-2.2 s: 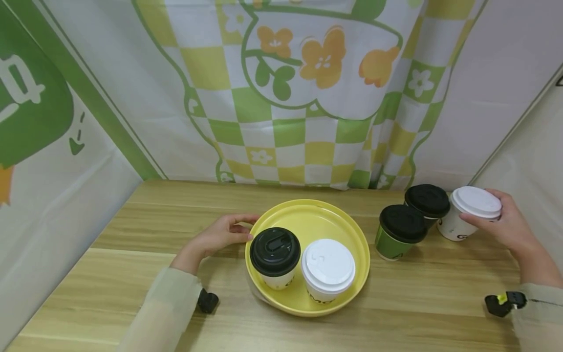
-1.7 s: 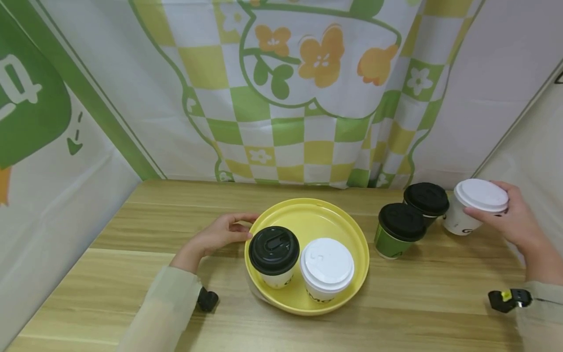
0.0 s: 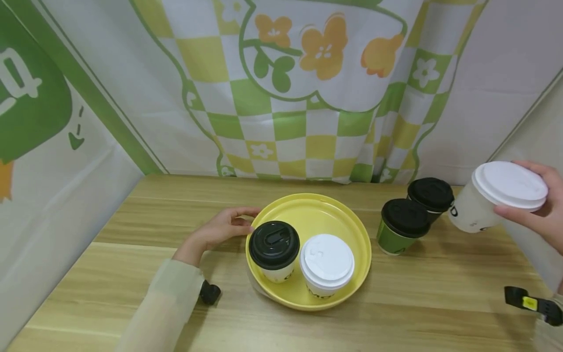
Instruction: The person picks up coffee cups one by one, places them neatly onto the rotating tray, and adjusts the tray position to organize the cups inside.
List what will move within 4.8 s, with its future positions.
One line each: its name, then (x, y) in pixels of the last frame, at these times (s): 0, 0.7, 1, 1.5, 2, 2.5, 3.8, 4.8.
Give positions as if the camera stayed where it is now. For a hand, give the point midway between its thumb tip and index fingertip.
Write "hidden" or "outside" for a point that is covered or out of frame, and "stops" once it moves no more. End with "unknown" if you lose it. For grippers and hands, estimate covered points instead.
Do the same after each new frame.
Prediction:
white cup with white lid: (497, 198) (478, 205) (460, 216) (432, 229) (427, 232) (427, 233) (427, 232) (422, 233)
white cup with black lid: (274, 251) (274, 251) (274, 251) (274, 251) (273, 250) (272, 247) (272, 244) (269, 239)
white cup with white lid: (326, 265) (326, 265) (326, 265) (326, 265) (323, 267) (321, 267) (317, 267) (309, 267)
left hand: (252, 219) (251, 221) (251, 221) (252, 220) (254, 218) (256, 215) (240, 244) (243, 238)
right hand: (492, 182) (470, 195) (453, 207) (428, 220) (423, 224) (422, 224) (421, 226) (416, 225)

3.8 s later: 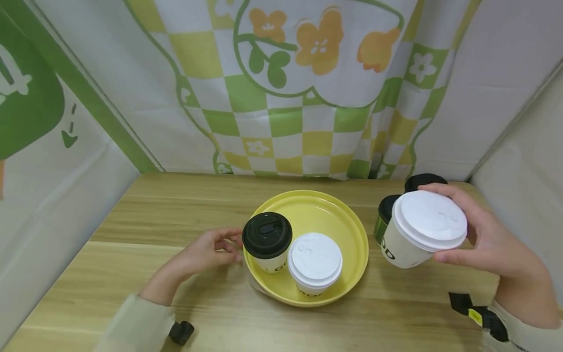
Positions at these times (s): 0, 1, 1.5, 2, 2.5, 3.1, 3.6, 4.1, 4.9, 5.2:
white cup with white lid: (423, 229) (418, 230) (407, 234) (394, 234) (376, 235) (357, 241) (348, 246) stops
white cup with black lid: (268, 242) (266, 236) (266, 234) stops
white cup with white lid: (314, 264) (305, 265) (303, 265) (300, 264) stops
left hand: (237, 242) (240, 235) (240, 233) (241, 231) stops
right hand: (417, 222) (413, 221) (399, 225) (386, 226) (368, 228) (348, 234) (339, 241) (338, 243) (338, 240) (344, 235)

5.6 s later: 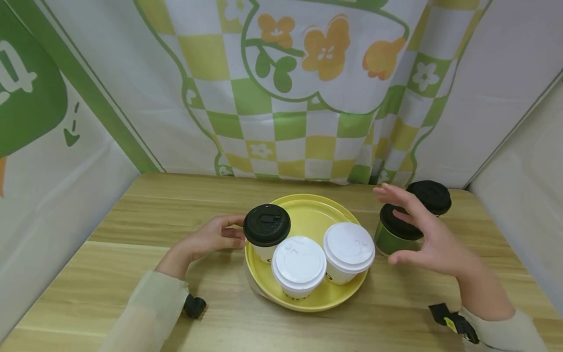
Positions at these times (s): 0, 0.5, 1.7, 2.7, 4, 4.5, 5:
black cup with black lid: (428, 201) (428, 201) (428, 201) (428, 201) (426, 203) (438, 203) (456, 199)
right hand: (375, 223) (417, 193) (440, 194) (418, 205) (416, 201) (430, 198) (449, 193)

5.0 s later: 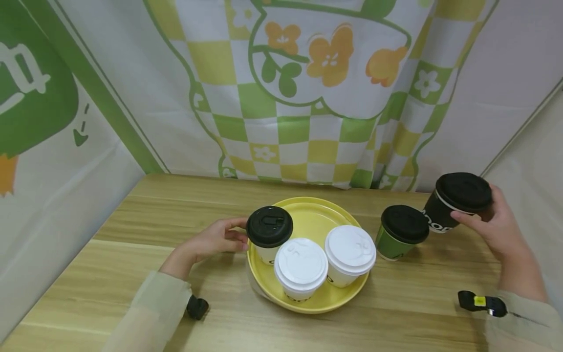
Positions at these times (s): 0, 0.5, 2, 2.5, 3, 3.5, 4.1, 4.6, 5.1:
white cup with white lid: (349, 255) (349, 255) (349, 255) (349, 255) (349, 255) (346, 258) (340, 263) (334, 267) (329, 268)
black cup with black lid: (457, 202) (470, 204) (453, 215) (452, 215) (451, 216) (447, 216) stops
white cup with black lid: (270, 234) (270, 234) (270, 234) (270, 234) (270, 234) (271, 228) (273, 220) (276, 214) (278, 212)
white cup with white lid: (301, 269) (301, 269) (301, 269) (301, 269) (301, 269) (296, 265) (288, 260) (282, 255) (279, 253)
left hand: (247, 233) (247, 233) (248, 228) (250, 227) (241, 238) (244, 244) (245, 238) (247, 233) (248, 228)
right hand: (450, 197) (464, 198) (445, 211) (444, 213) (443, 212) (440, 213) stops

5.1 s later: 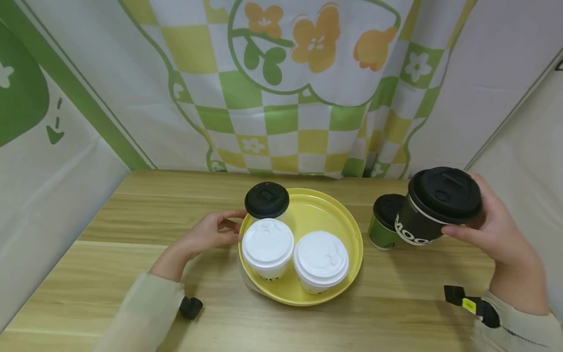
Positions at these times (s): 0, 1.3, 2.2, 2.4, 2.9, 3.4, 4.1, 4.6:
white cup with white lid: (320, 262) (316, 263) (313, 263) (310, 264) (306, 265) (301, 265) stops
white cup with black lid: (267, 206) (270, 204) (272, 203) (273, 202) (276, 200) stops
white cup with white lid: (268, 249) (266, 246) (264, 243) (263, 242) (261, 238) stops
left hand: (238, 224) (234, 239) (235, 240) (235, 238) (236, 233) (238, 229) (233, 233) (233, 246)

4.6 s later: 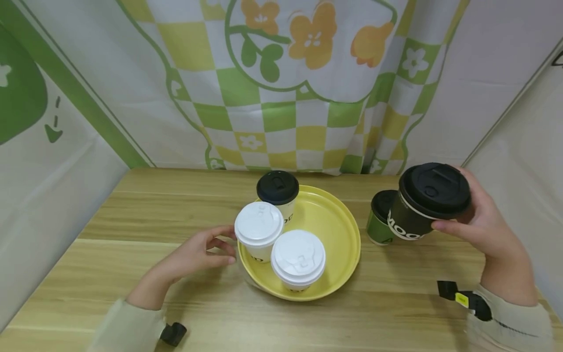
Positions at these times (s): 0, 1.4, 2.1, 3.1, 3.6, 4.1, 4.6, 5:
white cup with white lid: (298, 261) (288, 259) (286, 259) stops
black cup with black lid: hidden (398, 206) (366, 220) (348, 232) (340, 239) (335, 247) stops
white cup with white lid: (259, 231) (259, 224) stops
left hand: (232, 243) (233, 234) (236, 231) stops

